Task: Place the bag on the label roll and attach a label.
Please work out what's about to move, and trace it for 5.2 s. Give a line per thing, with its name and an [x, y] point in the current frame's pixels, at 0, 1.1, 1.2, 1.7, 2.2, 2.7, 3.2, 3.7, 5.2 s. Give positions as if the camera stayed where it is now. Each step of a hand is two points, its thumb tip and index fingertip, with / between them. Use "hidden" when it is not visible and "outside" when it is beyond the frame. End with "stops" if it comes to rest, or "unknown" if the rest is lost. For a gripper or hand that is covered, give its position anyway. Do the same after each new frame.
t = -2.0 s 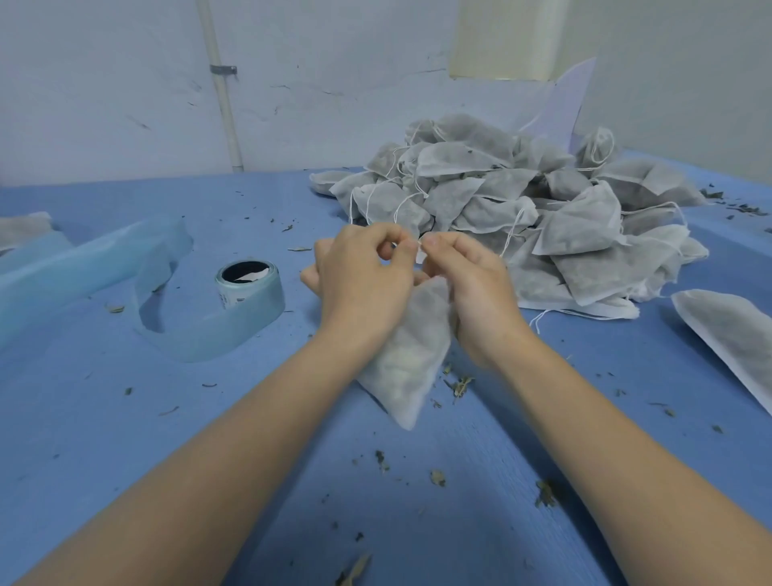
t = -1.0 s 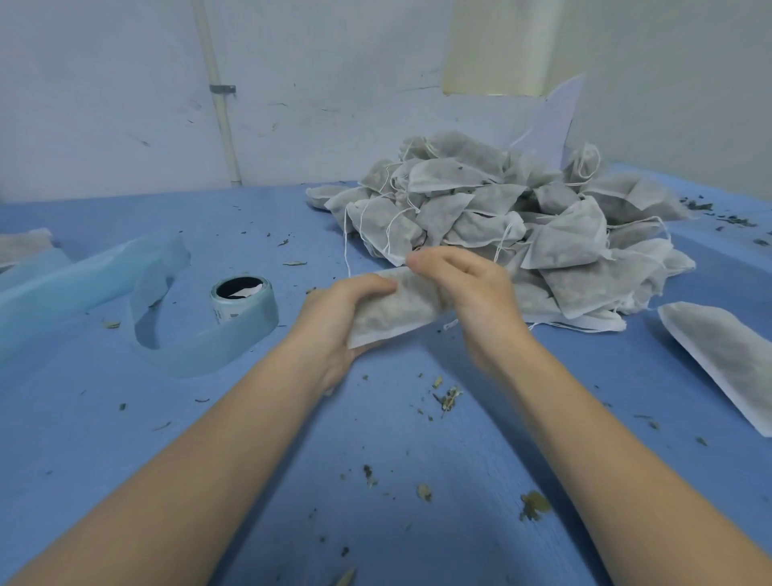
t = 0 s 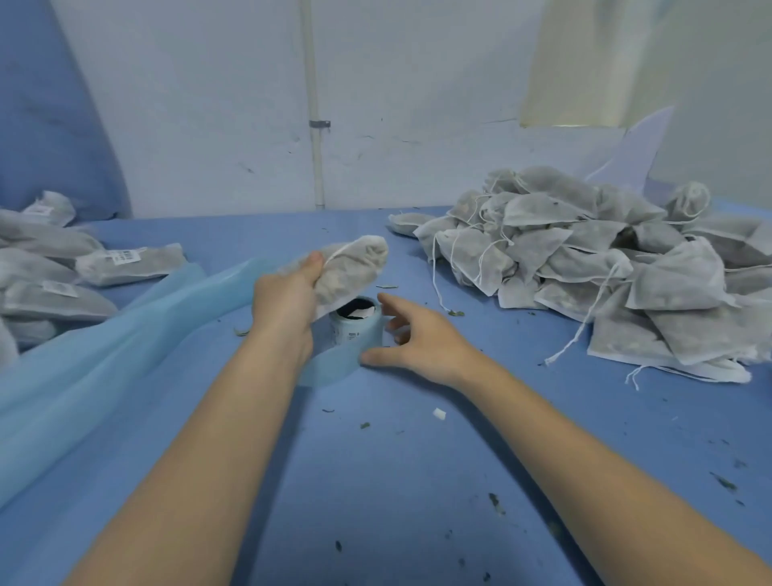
white drawstring herb bag: [341, 273] [361, 283] [363, 284] [359, 284] [358, 284] [366, 286] [359, 284] [365, 286] [422, 293]
white barcode label: hidden hidden hidden hidden [388, 320] [388, 327] [385, 329] [385, 330] [431, 294]
left hand: [320, 249]/[319, 257] [337, 253]/[328, 267] [337, 252]/[328, 268] [334, 253]/[328, 269] [335, 254]/[328, 268] [340, 255]/[333, 274] [334, 255]/[326, 272] [340, 255]/[335, 275] [438, 315]/[421, 280]
right hand: [357, 358]/[375, 293] [379, 332]/[378, 315] [378, 331]/[380, 315] [387, 328]/[386, 299] [386, 323]/[382, 304] [386, 320]/[396, 318] [379, 332]/[380, 308] [377, 332]/[392, 332] [432, 268]/[431, 266]

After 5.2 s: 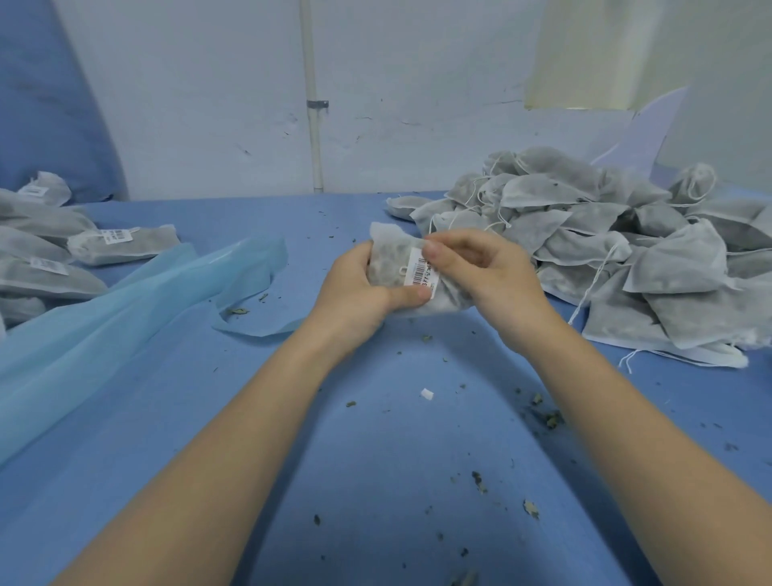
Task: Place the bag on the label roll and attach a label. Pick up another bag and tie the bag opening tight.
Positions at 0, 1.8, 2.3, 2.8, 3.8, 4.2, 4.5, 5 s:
white drawstring herb bag: [584, 248] [584, 248] [592, 249] [589, 243] [410, 362] [421, 364] [431, 363] [435, 361]
right hand: [421, 246]/[421, 244] [538, 245]/[519, 253] [633, 246]/[598, 277] [602, 261]/[592, 257] [548, 260]/[548, 276] [487, 288]/[465, 240] [487, 299]/[453, 246] [483, 280]/[474, 291]

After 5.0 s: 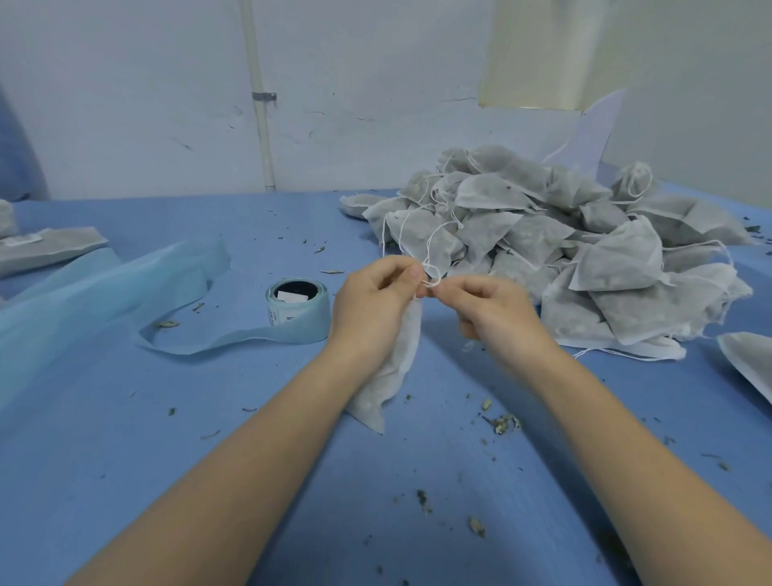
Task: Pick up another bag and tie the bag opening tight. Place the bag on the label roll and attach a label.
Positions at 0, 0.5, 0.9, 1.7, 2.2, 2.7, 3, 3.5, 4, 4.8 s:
white drawstring herb bag: [386, 369] [347, 371] [328, 365] [366, 364] [432, 368] [452, 321] [434, 317] [404, 279] [281, 237] [313, 254]
left hand: [417, 268]/[435, 280] [415, 265]/[419, 280] [424, 273]/[428, 264] [419, 256]/[426, 262] [397, 242]/[401, 248] [459, 287]/[452, 299] [410, 265]/[425, 282] [395, 260]/[398, 260] [264, 219]/[260, 218] [293, 231]/[286, 230]
right hand: [431, 282]/[422, 294] [430, 281]/[425, 286] [441, 271]/[444, 278] [435, 252]/[429, 265] [439, 251]/[440, 257] [500, 234]/[495, 244] [430, 277]/[435, 278] [426, 254]/[428, 245] [293, 335]/[308, 274] [336, 322]/[331, 299]

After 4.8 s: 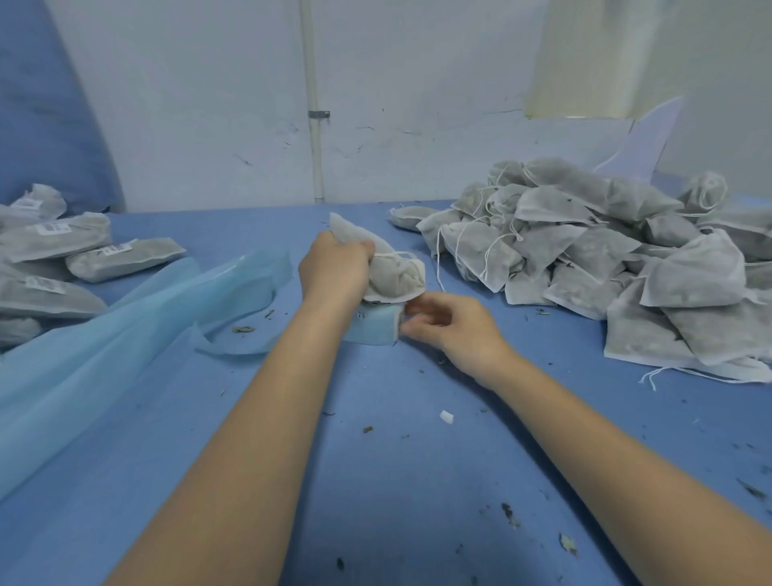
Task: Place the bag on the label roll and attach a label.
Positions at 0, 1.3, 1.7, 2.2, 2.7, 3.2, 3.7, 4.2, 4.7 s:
white drawstring herb bag: [384, 266] [386, 270] [387, 269] [452, 266] [474, 269] [456, 267] [69, 119] hidden hidden
label roll with blue backing strip: [374, 320] [376, 325] [392, 318] stops
white barcode label: [398, 324] [395, 329] [366, 373] [455, 268] [479, 284] [449, 257] [87, 114] hidden hidden
left hand: [363, 244]/[355, 243] [359, 244]/[347, 247] [361, 245]/[350, 249] [442, 250]/[446, 237] [466, 297]/[465, 256] [427, 229]/[434, 242] unknown
right hand: [401, 332]/[396, 310] [381, 347]/[401, 342] [360, 387]/[373, 377] [444, 259]/[462, 260] [465, 244]/[469, 227] [449, 265]/[496, 215] [308, 135]/[254, 175] [452, 237]/[429, 253] [632, 245]/[616, 235]

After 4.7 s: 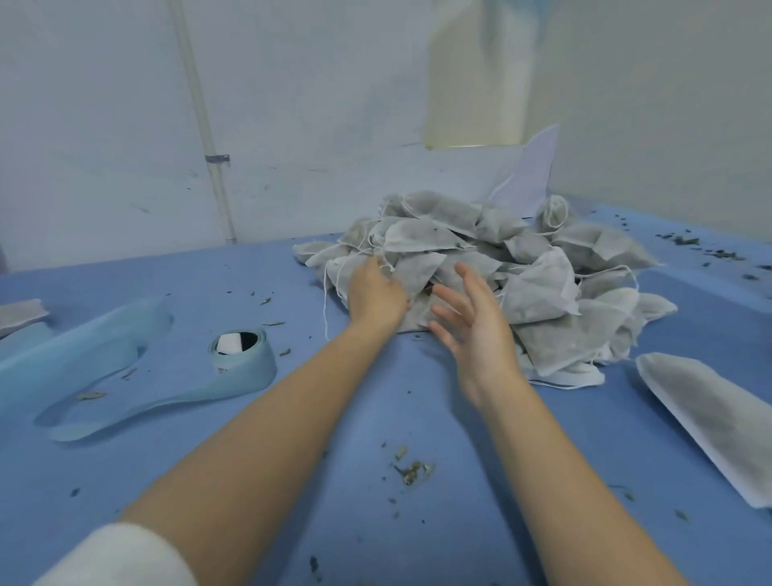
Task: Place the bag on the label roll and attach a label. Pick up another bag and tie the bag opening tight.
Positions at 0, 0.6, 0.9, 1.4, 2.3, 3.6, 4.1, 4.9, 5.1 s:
white drawstring herb bag: [422, 236] [437, 253] [436, 275] [421, 286] [278, 406] [258, 414] [256, 414] stops
left hand: [386, 280]/[388, 266] [424, 275]/[436, 297] [443, 305]/[440, 325] [422, 331]/[408, 276] [376, 339]/[388, 335] [348, 331]/[360, 343] [364, 344]/[376, 360] [344, 344]/[351, 359] [347, 343]/[357, 326]
right hand: [460, 272]/[448, 264] [442, 282]/[419, 293] [429, 293]/[407, 311] [404, 328]/[413, 341] [401, 318]/[401, 360] [369, 357]/[370, 344] [370, 346]/[375, 362] [368, 348]/[361, 358] [370, 343]/[366, 351]

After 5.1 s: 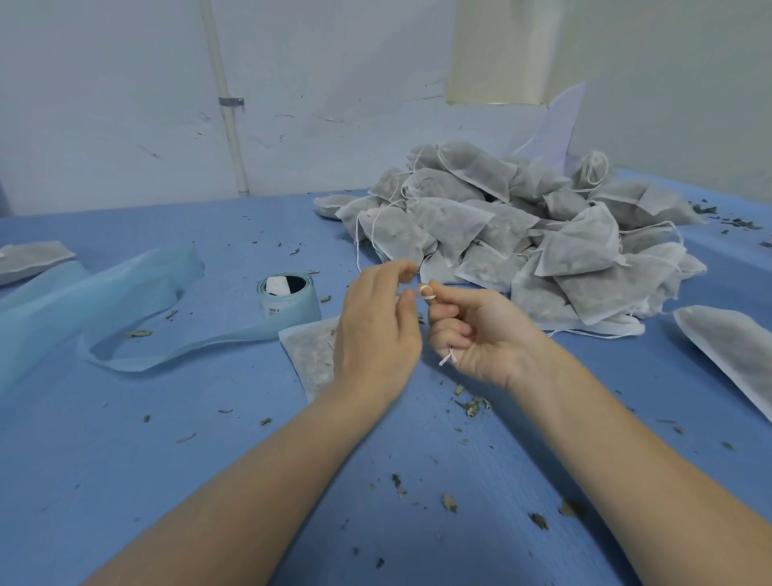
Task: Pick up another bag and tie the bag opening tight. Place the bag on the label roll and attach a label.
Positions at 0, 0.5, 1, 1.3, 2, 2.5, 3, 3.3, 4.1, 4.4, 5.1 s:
white drawstring herb bag: [314, 355] [314, 359] [416, 390] [432, 361] [416, 315] [354, 285] [253, 248] [260, 247] [277, 263] stops
left hand: [407, 285]/[414, 269] [409, 279]/[407, 285] [387, 252]/[394, 256] [404, 258]/[397, 262] [384, 253]/[426, 283] [331, 260]/[344, 272] [212, 227]/[221, 242] [215, 224]/[222, 241] [234, 241]/[236, 255] [236, 240]/[239, 259] [240, 241]/[241, 263]
right hand: [425, 287]/[425, 293] [417, 274]/[426, 298] [416, 261]/[423, 282] [438, 252]/[444, 256] [416, 277]/[421, 283] [406, 252]/[390, 256] [281, 324]/[300, 261] [267, 317]/[305, 284] [307, 312]/[310, 295] [305, 308]/[316, 301] [315, 303]/[320, 297]

